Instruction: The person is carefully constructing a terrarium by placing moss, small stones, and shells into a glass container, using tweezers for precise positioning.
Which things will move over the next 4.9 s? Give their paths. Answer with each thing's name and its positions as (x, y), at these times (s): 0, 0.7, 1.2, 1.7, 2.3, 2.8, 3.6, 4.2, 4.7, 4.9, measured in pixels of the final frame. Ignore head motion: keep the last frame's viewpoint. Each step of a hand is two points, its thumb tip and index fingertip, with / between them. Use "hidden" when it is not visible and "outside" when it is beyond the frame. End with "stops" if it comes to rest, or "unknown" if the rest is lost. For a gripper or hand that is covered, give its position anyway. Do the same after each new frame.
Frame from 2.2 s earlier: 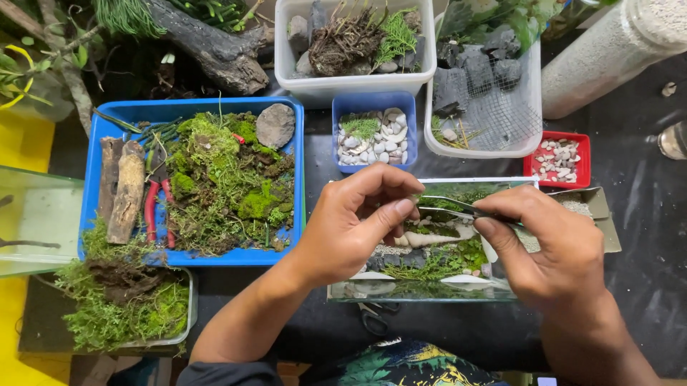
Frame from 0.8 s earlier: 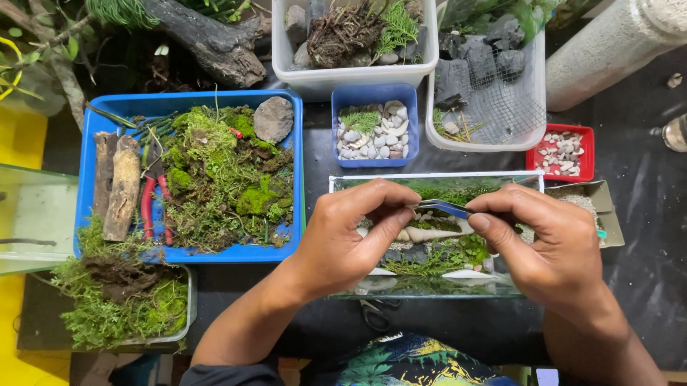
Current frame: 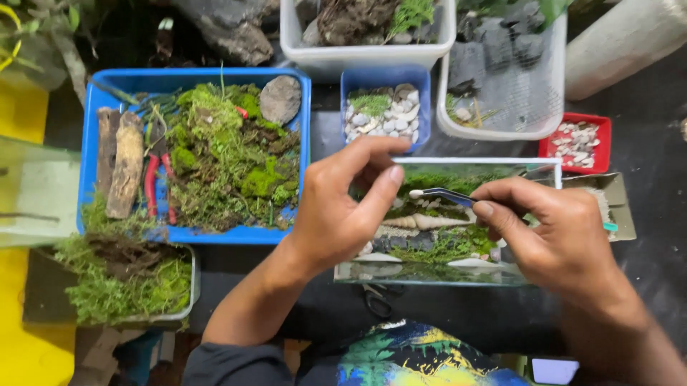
metal tweezers: (459, 198) hidden hidden hidden hidden hidden (463, 239) stops
left hand: (398, 170)/(408, 153) (397, 166)/(407, 149) (398, 165)/(406, 150) (397, 166)/(404, 150) (399, 167)/(406, 152) (398, 165)/(408, 151) (386, 105)/(409, 104) (381, 107)/(388, 114) (388, 109)/(390, 113) (388, 109)/(391, 111)
right hand: (477, 206)/(475, 199) (431, 216)/(412, 201) (416, 213)/(416, 217) (423, 211)/(409, 200) (423, 216)/(406, 209) (421, 217)/(406, 210) (473, 246)/(471, 235) stops

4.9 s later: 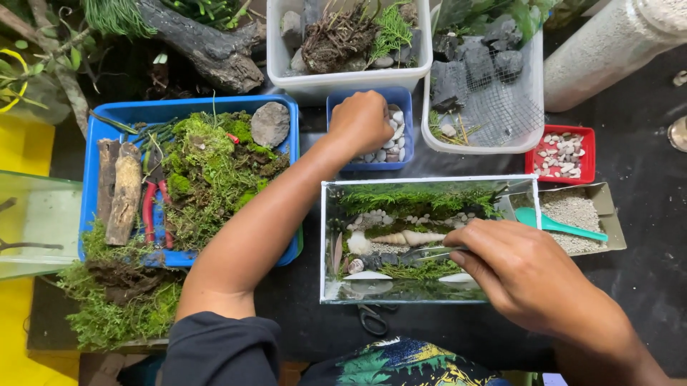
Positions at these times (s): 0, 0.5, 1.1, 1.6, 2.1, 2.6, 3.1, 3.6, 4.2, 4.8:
metal tweezers: (444, 251) (445, 250) (443, 251) (442, 249) (460, 219) (456, 220) (451, 218) (405, 228) (385, 234) (407, 233)
small white pebble: hidden hidden hidden hidden hidden (407, 218) (408, 216) (371, 227) hidden hidden
left hand: (372, 128)/(374, 130) (372, 129)/(384, 135) (372, 129)/(375, 132) (379, 124)/(384, 140) (384, 163)/(385, 169) (399, 218)/(397, 222) (395, 219)/(402, 207) (370, 196)/(382, 185) stops
right hand: (453, 256)/(451, 248) (454, 255)/(452, 247) (454, 255)/(453, 246) (456, 254)/(450, 243) (477, 231)/(470, 214) (471, 232)/(468, 217) (467, 224)/(466, 217) (419, 235)/(419, 232) (389, 236)/(403, 245) (395, 233)/(403, 241)

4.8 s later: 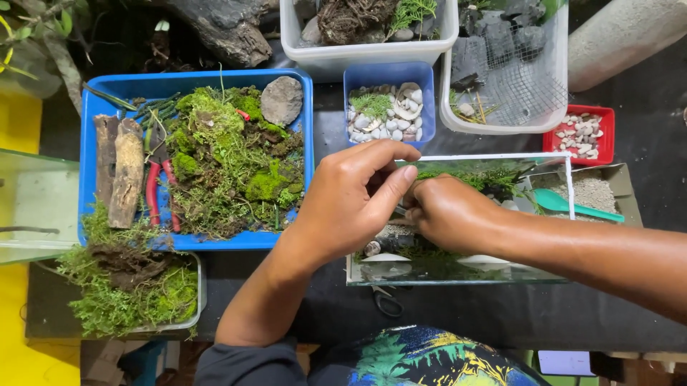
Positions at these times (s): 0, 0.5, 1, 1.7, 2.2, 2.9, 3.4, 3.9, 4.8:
metal tweezers: (430, 212) (456, 211) (478, 233) (474, 238) stops
left hand: (411, 171)/(417, 159) (409, 169)/(414, 161) (387, 107)/(396, 102) (372, 102)/(383, 110) (364, 98)/(377, 100) (365, 100)/(376, 108) (363, 98)/(375, 101) (352, 98)/(361, 102) (374, 98)/(378, 106)
right hand: (415, 212)/(423, 221) (470, 219)/(469, 209) (490, 239)/(487, 228) (485, 244)/(481, 233) stops

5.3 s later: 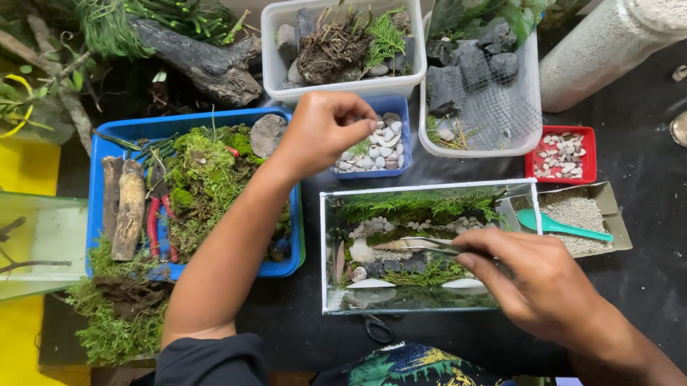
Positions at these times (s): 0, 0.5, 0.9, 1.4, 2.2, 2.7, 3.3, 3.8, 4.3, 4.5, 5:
metal tweezers: (442, 247) (461, 221) (452, 228) (446, 230) (407, 229) hidden hidden (413, 232) (498, 232) (499, 226) (493, 238)
small white pebble: hidden (410, 219) (402, 230) (401, 230) hidden hidden hidden hidden hidden hidden hidden
left hand: (376, 123)/(376, 129) (402, 217)/(401, 227) (396, 231)/(397, 237) (392, 231)/(395, 236) (372, 209)/(378, 214) (373, 212)/(378, 215) (374, 212)/(379, 215) (374, 210)/(377, 215) (374, 207)/(378, 212) (374, 207)/(378, 212) (342, 172)/(351, 163)
right hand: (462, 263)/(458, 247) (479, 237)/(473, 221) (467, 240)/(466, 229) (460, 237)/(458, 228) (451, 240)/(447, 241) (420, 230)/(417, 226) (415, 226)/(415, 226) (429, 238)/(438, 239) (523, 241)/(515, 232) (529, 237)/(525, 227) (514, 245)/(508, 232)

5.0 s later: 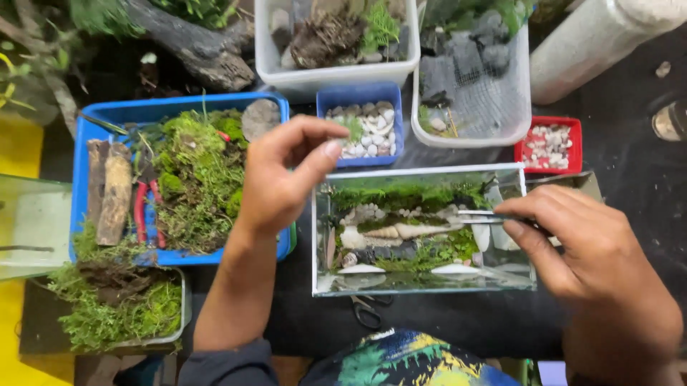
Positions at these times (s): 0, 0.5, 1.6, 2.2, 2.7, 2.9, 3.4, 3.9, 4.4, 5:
metal tweezers: (485, 217) (463, 223) (436, 222) stops
white cupped seashell: hidden hidden hidden hidden hidden hidden hidden (370, 113) (383, 110) (383, 129)
left hand: (338, 147)/(346, 138) (350, 133)/(357, 132) (337, 120)/(345, 123) (351, 113)/(357, 122) (350, 118)/(364, 113) (352, 108)/(360, 115) (365, 123)/(369, 117) (347, 102)/(351, 111) (362, 99)/(361, 112) (367, 120)/(380, 116)
right hand: (506, 224)/(501, 212) (474, 236)/(468, 218) (451, 230)/(448, 216) stops

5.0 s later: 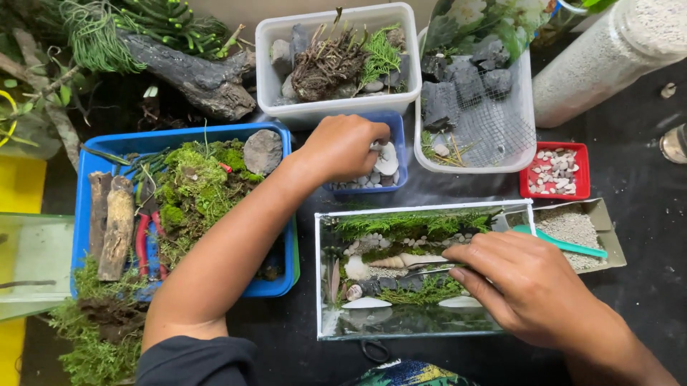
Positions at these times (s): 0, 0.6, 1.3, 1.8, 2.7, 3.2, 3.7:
metal tweezers: (440, 265) (441, 265) (447, 257) (458, 231) (445, 242) (414, 242) hidden
left hand: (367, 151)/(380, 145) (369, 152)/(378, 154) (387, 139)/(386, 142) (376, 220)/(388, 206) (386, 253)/(392, 237) (373, 233)/(380, 223) (377, 237)/(382, 224)
right hand: (453, 273)/(449, 257) (453, 274)/(451, 257) (457, 270)/(450, 251) (484, 246)/(477, 230) (462, 253)/(462, 241) (455, 256)/(439, 246) (444, 250)/(426, 233)

